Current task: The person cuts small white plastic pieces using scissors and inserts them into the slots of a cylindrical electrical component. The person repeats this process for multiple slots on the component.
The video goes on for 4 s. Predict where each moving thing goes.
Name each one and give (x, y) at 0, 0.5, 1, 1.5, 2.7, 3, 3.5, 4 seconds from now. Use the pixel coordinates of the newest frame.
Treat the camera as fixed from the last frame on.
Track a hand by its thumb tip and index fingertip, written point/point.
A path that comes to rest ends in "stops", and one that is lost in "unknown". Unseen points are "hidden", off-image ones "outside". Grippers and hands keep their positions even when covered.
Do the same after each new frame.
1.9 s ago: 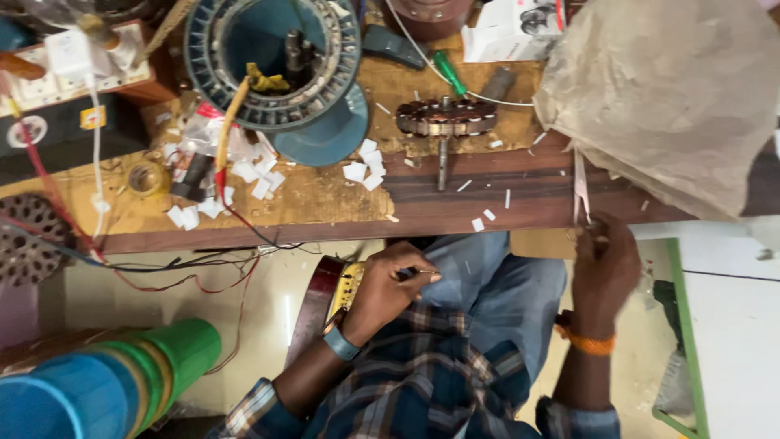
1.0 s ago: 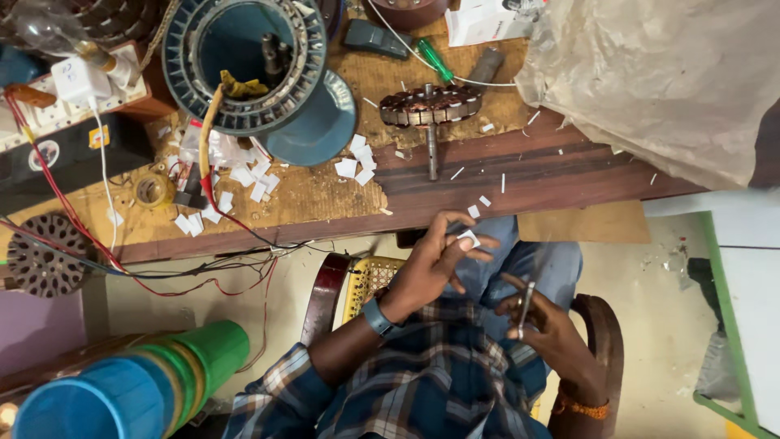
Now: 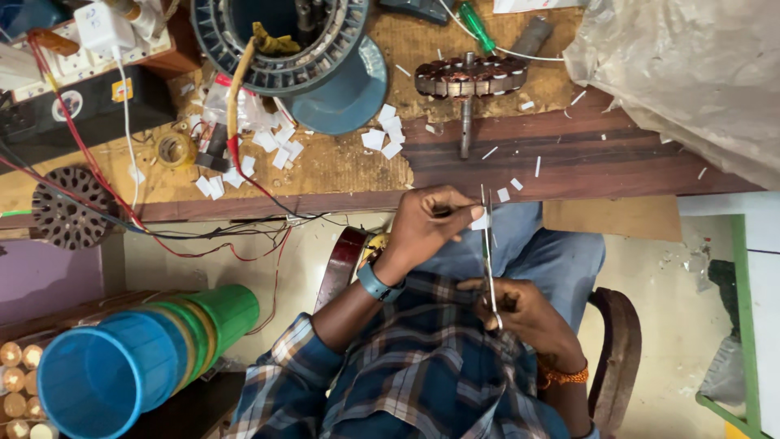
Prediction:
metal scissors: (487, 250) (501, 257) (593, 242) (629, 202) (478, 238) (502, 242) (498, 236) (478, 247)
small white plastic piece: (479, 219) (468, 200) (495, 224) (524, 221) (469, 203) (459, 181) (478, 194) (473, 200)
left hand: (479, 212)/(478, 209) (466, 194)/(468, 189) (487, 220)/(491, 227) (526, 231)/(523, 209) (467, 192)/(467, 193) (455, 173)/(457, 169) (465, 192)/(472, 183) (463, 197)/(466, 191)
right hand: (475, 328)/(462, 288) (480, 315)/(471, 300) (495, 235)/(510, 219) (528, 229)/(536, 218) (467, 311)/(458, 285) (476, 306)/(470, 287) (476, 308)/(464, 275) (471, 317)/(462, 292)

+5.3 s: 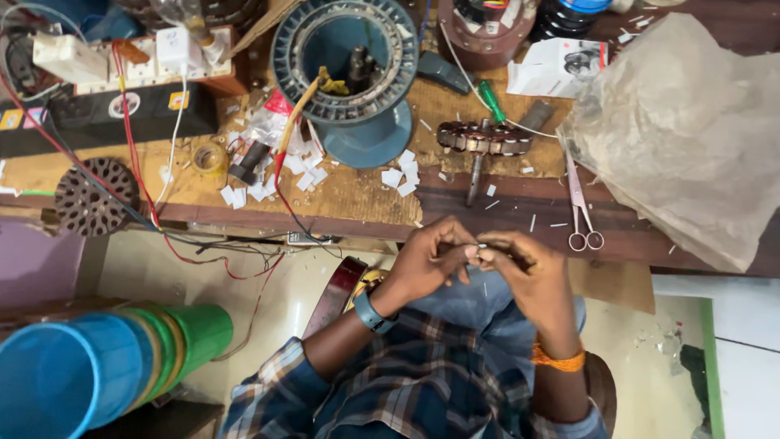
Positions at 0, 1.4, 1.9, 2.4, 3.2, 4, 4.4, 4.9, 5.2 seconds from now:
small white plastic piece: (480, 248) (495, 252) hidden hidden hidden (499, 308) (500, 293) (499, 289) (499, 274)
left hand: (472, 252)/(469, 251) (485, 253)/(488, 249) (419, 238)/(437, 255) (430, 307)/(427, 301) (452, 334)/(449, 320) (490, 314)/(494, 302) (494, 291)/(495, 287) (493, 288)/(494, 287) (491, 270)/(493, 271)
right hand: (488, 255)/(485, 240) (494, 257)/(499, 255) (511, 292)/(508, 296) (549, 334)/(548, 331) (506, 305)/(510, 298) (505, 310)/(512, 302) (504, 296)/(511, 288) (503, 291)/(512, 283) (507, 277)/(516, 265)

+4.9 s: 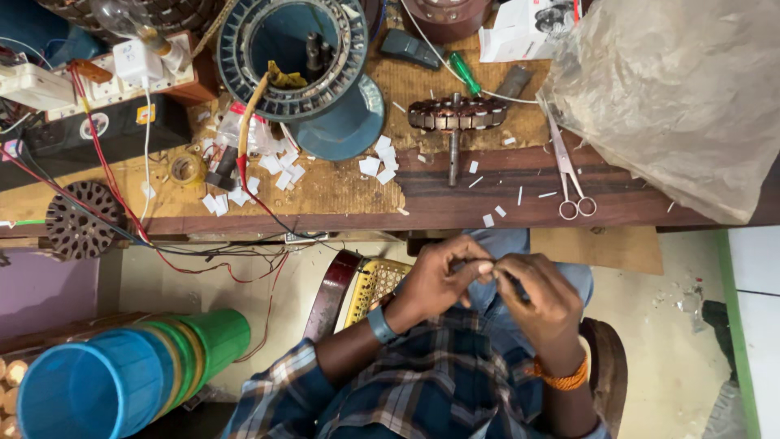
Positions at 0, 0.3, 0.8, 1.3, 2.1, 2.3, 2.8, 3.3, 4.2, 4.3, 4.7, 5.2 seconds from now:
small white plastic piece: (494, 267) (492, 251) (477, 246) (474, 247) (496, 232) (482, 224) (491, 233) (505, 252) (493, 256) (529, 247) (585, 210) (483, 138)
left hand: (488, 267)/(490, 265) (484, 249)/(486, 249) (463, 247)/(467, 241) (466, 255)/(473, 245) (485, 252)/(491, 227) (476, 222)/(479, 214) (479, 232)/(483, 224) (484, 269)/(501, 236) (484, 260)/(492, 243) (484, 233)/(496, 184) (477, 130)/(486, 57) (476, 135)/(473, 42)
right hand: (497, 268)/(504, 260) (500, 254)/(507, 241) (487, 246)/(490, 237) (482, 249)/(484, 236) (508, 231)/(504, 228) (490, 228)/(487, 223) (500, 228)/(505, 222) (514, 256)/(511, 254) (502, 261)/(495, 258) (535, 256)/(530, 244) (589, 214)/(594, 199) (488, 135)/(492, 133)

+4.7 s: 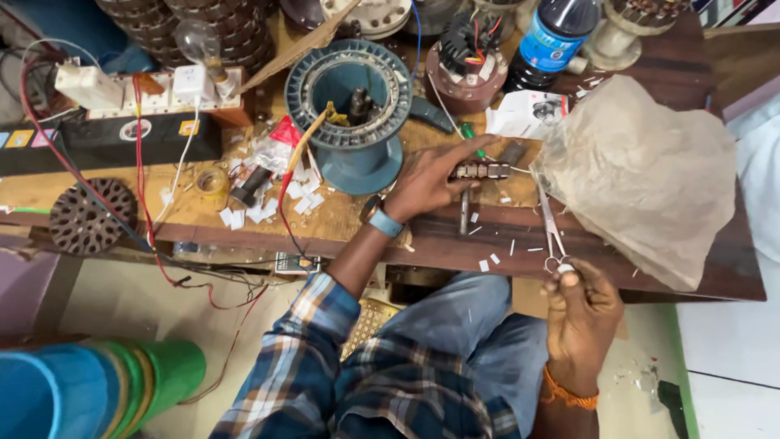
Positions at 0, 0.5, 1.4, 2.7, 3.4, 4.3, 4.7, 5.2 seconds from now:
copper-wound stator with shaft: (473, 171) (468, 175) (481, 189) (493, 195) (489, 194) (492, 194) (483, 193) (494, 197)
small white plastic piece: (564, 268) (484, 194) (504, 183) (516, 195) (514, 196) (512, 194) (503, 201) (503, 203)
left hand: (478, 188)/(494, 130) (478, 191)/(484, 117) (488, 192)/(499, 163) (497, 204)/(512, 173) (495, 205)/(507, 175) (502, 205)/(516, 172) (498, 197)/(510, 165) (496, 206)/(506, 179)
right hand: (568, 273)/(572, 260) (488, 192)/(493, 191) (514, 184)/(519, 179) (529, 200)/(531, 190) (522, 197)/(529, 191) (524, 199)/(525, 187) (520, 207)/(516, 192) (524, 211)/(517, 202)

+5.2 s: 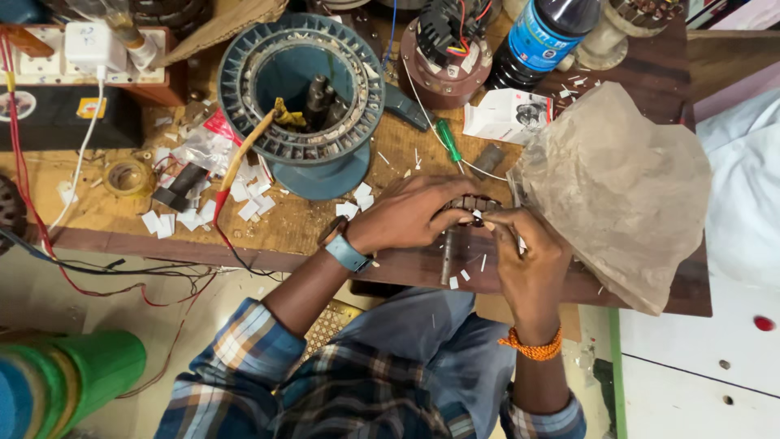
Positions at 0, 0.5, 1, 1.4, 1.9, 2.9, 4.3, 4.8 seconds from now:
copper-wound stator with shaft: (469, 210) (481, 205) (469, 210) (460, 223) (453, 234) (463, 167) (417, 175) (438, 179)
small white plastic piece: (478, 215) (488, 206) (476, 210) (467, 228) (457, 241) hidden hidden hidden
left hand: (470, 217)/(482, 188) (483, 211)/(494, 184) (466, 216)/(484, 191) (463, 240)/(467, 198) (456, 248)/(445, 219) (455, 179)/(473, 148) (365, 214)/(362, 198) (387, 223)/(378, 218)
right hand: (499, 224)/(492, 215) (507, 221)/(500, 213) (492, 219)/(494, 202) (475, 234)/(486, 206) (468, 245)/(475, 215) (559, 341)/(554, 329) (433, 186)/(420, 155) (466, 200)/(459, 170)

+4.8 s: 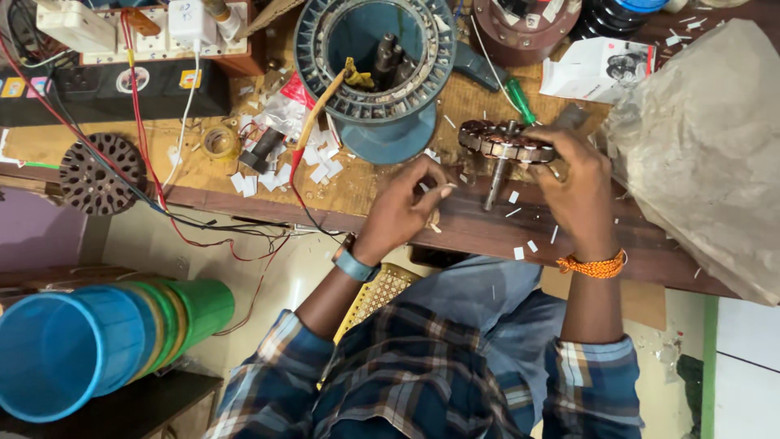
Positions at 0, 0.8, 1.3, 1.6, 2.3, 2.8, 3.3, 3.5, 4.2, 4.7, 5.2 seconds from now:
metal scissors: hidden hidden (601, 209) (602, 235) (514, 283) (500, 279) (502, 280) (504, 283) (516, 281) (594, 294) (576, 306)
copper-wound stator with shaft: (508, 143) (532, 145) stops
small white plastic piece: (450, 187) (469, 246) (475, 231) (475, 237) (508, 248) (499, 245) (502, 245) (503, 248) (500, 227) (498, 284) (514, 293)
left hand: (450, 190)/(442, 185) (467, 252)/(472, 240) (481, 238)/(483, 233) (473, 239)/(481, 232) (504, 237)/(508, 232) (498, 236)/(498, 232) (502, 234)/(502, 232) (502, 238)/(503, 235) (496, 219)/(501, 215) (500, 293)/(522, 238) (511, 295)/(508, 294)
right hand: (538, 167)/(533, 134) (546, 164)/(559, 123) (603, 258)/(627, 245) (596, 282)/(624, 257) (480, 348)/(470, 311) (469, 351)/(460, 315) (468, 347)/(462, 313) (466, 352)/(458, 315) (480, 341)/(477, 329) (503, 291)/(513, 274) (506, 295)/(516, 282)

